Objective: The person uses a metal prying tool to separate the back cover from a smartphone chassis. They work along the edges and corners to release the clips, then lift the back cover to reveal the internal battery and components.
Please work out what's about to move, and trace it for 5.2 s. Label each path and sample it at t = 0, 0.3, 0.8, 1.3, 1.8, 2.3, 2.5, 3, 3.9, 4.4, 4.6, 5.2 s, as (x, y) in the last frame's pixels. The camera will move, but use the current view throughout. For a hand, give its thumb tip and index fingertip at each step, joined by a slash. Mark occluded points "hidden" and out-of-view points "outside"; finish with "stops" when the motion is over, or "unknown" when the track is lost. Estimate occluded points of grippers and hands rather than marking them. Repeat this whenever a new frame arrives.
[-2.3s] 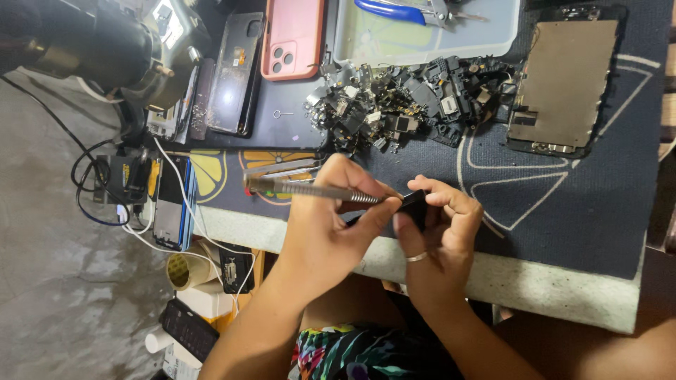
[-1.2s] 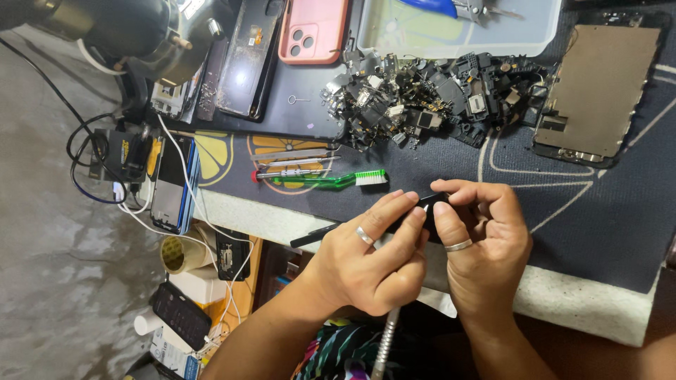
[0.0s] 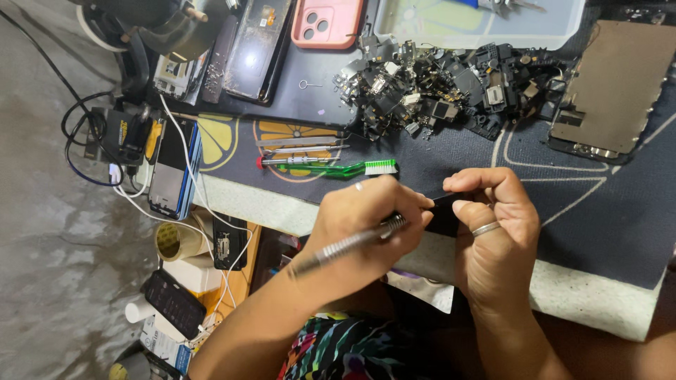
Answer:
metal prying tool with ribbed handle: (361, 239) (358, 240) (368, 293) (384, 291) (396, 296) (372, 292) (359, 190) (354, 161) (336, 194) (337, 193) (347, 252) (345, 285)
black smartphone: (386, 220) (385, 220) (389, 217) (388, 213) (390, 214) (392, 216) (392, 213) (391, 212) (385, 211) (385, 209) (383, 210) (372, 202)
left hand: (426, 222)/(410, 217) (423, 223)/(409, 219) (395, 221)/(388, 234) (428, 236)/(419, 235) (421, 246)/(417, 236) (413, 241)/(409, 231) (409, 207)/(397, 195) (416, 203)/(399, 191) (394, 212)/(381, 201) (395, 208)/(380, 197) (391, 230)/(383, 220) (379, 230)/(368, 230)
right hand: (460, 206)/(463, 184) (461, 205)/(462, 183) (459, 204)/(462, 184) (459, 199)/(463, 179) (457, 201)/(462, 181) (457, 202)/(462, 183) (449, 206)/(459, 184) (440, 205)/(460, 182) (440, 203)/(460, 180) (416, 208)/(455, 178) (419, 207)/(454, 177) (423, 213)/(450, 184)

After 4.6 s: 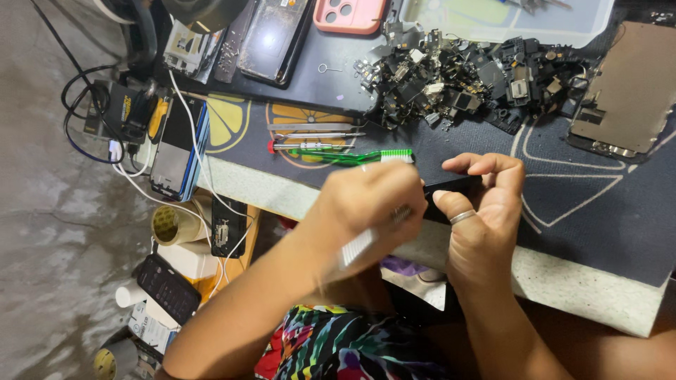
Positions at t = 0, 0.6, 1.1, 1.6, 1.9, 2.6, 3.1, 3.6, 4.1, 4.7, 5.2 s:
metal prying tool with ribbed handle: (370, 236) (365, 270) (297, 251) (304, 230) (302, 221) (349, 234) (382, 227) (379, 225) (388, 247) (371, 218) (366, 184)
black smartphone: (401, 198) (392, 190) (399, 164) (405, 163) (406, 161) (398, 160) (392, 161) (391, 162) (391, 164) (389, 170) (391, 181)
left hand: (415, 216)/(409, 205) (402, 216)/(391, 215) (341, 204)/(313, 205) (342, 206)/(336, 205) (341, 200)/(336, 202) (402, 196)/(381, 192) (432, 191)/(422, 187) (432, 185)/(419, 183) (432, 202)/(422, 199) (428, 195)/(410, 188) (428, 191)/(409, 178)
right hand: (438, 197)/(476, 168) (439, 205)/(470, 176) (442, 178)/(484, 164) (442, 167)/(483, 157) (444, 168)/(483, 156) (440, 170)/(478, 160) (450, 177)/(481, 165) (450, 177)/(478, 167) (447, 180)/(479, 165) (442, 181)/(475, 171) (462, 193)/(475, 180)

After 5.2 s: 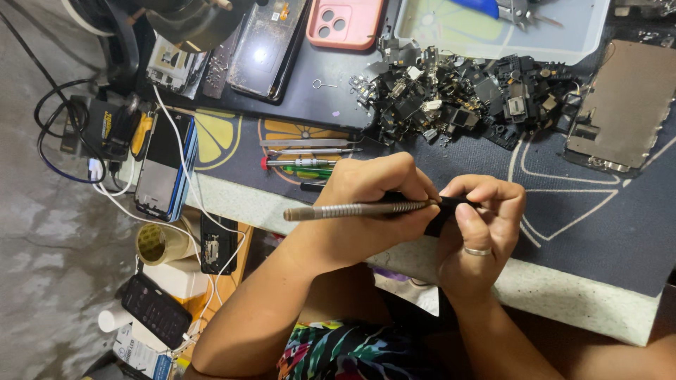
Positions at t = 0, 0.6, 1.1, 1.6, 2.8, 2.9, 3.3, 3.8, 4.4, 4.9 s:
metal prying tool with ribbed handle: (370, 209) (385, 272) (385, 255) (378, 192) (358, 229) (361, 245) (375, 288) (361, 289) (351, 282) (323, 217)
left hand: (433, 216)/(414, 202) (439, 226)/(426, 229) (441, 228)/(427, 223) (443, 210)/(420, 197) (425, 223)/(405, 213) (424, 225)/(404, 218) (408, 267)/(387, 257) (399, 233)/(376, 245) (393, 229)/(377, 238) (390, 216)/(367, 208)
right hand: (464, 212)/(477, 199) (468, 213)/(476, 196) (467, 213)/(476, 198) (469, 216)/(476, 201) (460, 216)/(476, 202) (455, 215)/(475, 201) (456, 215)/(476, 201) (453, 215)/(450, 201) (436, 214)/(449, 203) (439, 215)/(448, 202)

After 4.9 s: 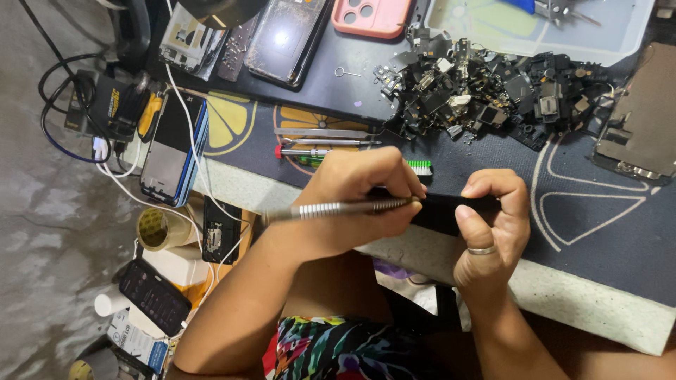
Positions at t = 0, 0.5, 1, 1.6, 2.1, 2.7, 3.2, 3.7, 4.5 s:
metal prying tool with ribbed handle: (346, 208) (388, 272) (408, 279) (398, 272) (408, 275) (406, 255) (404, 185) (401, 195) (411, 270)
left hand: (417, 211)/(394, 201) (437, 228)/(422, 232) (448, 244)/(426, 244) (451, 229)/(437, 231) (458, 234)/(455, 231) (470, 228)/(458, 223) (474, 210)/(455, 198) (470, 220)/(455, 204) (468, 226)/(458, 224)
right hand: (463, 213)/(473, 200) (471, 213)/(473, 199) (472, 215)/(474, 196) (484, 216)/(474, 194) (494, 214)/(472, 193) (492, 215)/(472, 196) (492, 219)/(472, 199) (493, 220)/(473, 202) (494, 206)/(475, 178)

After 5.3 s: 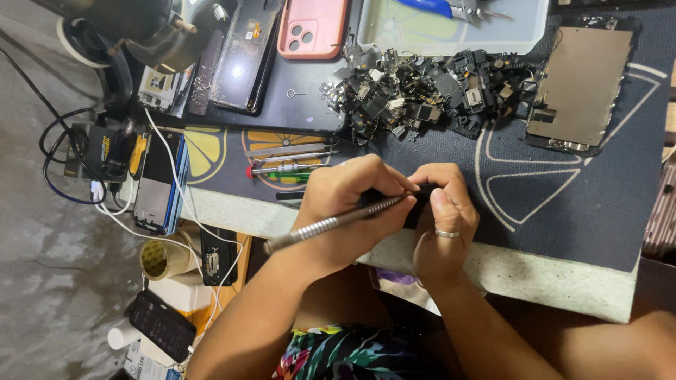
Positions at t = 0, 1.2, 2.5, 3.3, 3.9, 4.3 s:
metal prying tool with ribbed handle: (342, 220) (342, 228) (285, 255) (294, 211) (294, 215) (297, 223)
black smartphone: (361, 199) (362, 205) (382, 199) (403, 189) (391, 188) (390, 191)
left hand: (409, 204)/(392, 193) (410, 216)/(393, 201) (328, 214)/(308, 222) (354, 192)/(334, 185) (353, 196)/(328, 190) (352, 200)/(328, 196)
right hand: (440, 194)/(417, 186) (431, 209)/(419, 195) (439, 192)/(435, 185) (424, 180)/(463, 173) (387, 196)/(410, 184) (389, 196)/(410, 192)

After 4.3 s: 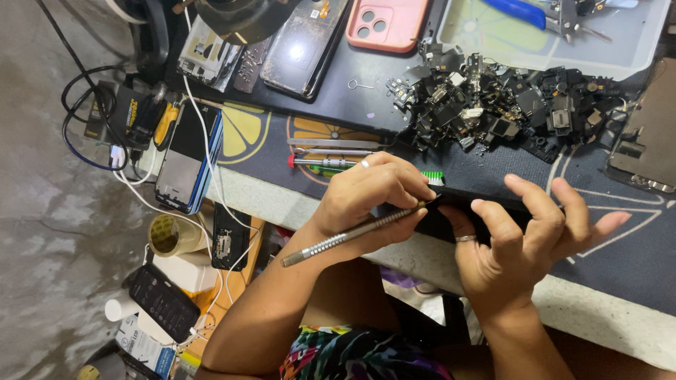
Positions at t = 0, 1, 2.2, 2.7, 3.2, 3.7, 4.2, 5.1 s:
metal prying tool with ribbed handle: (361, 230) (357, 181) (340, 212) (330, 226) (329, 171) (350, 270) (324, 225) (295, 212)
black smartphone: (462, 208) (461, 216) (457, 214) (454, 217) (454, 216) (458, 216) (460, 216) (451, 224)
left hand: (423, 213)/(404, 207) (425, 203)/(410, 188) (403, 210)/(388, 195) (395, 212)/(378, 203) (393, 198)/(376, 183) (390, 226)/(377, 227) (383, 211)/(368, 203) (338, 188)/(323, 182)
right hand: (447, 210)/(476, 210) (427, 218)/(457, 211) (429, 214)/(460, 207) (425, 219)/(456, 212) (415, 225)/(437, 217) (417, 220)/(437, 214) (415, 224)/(435, 216) (481, 237)/(469, 210)

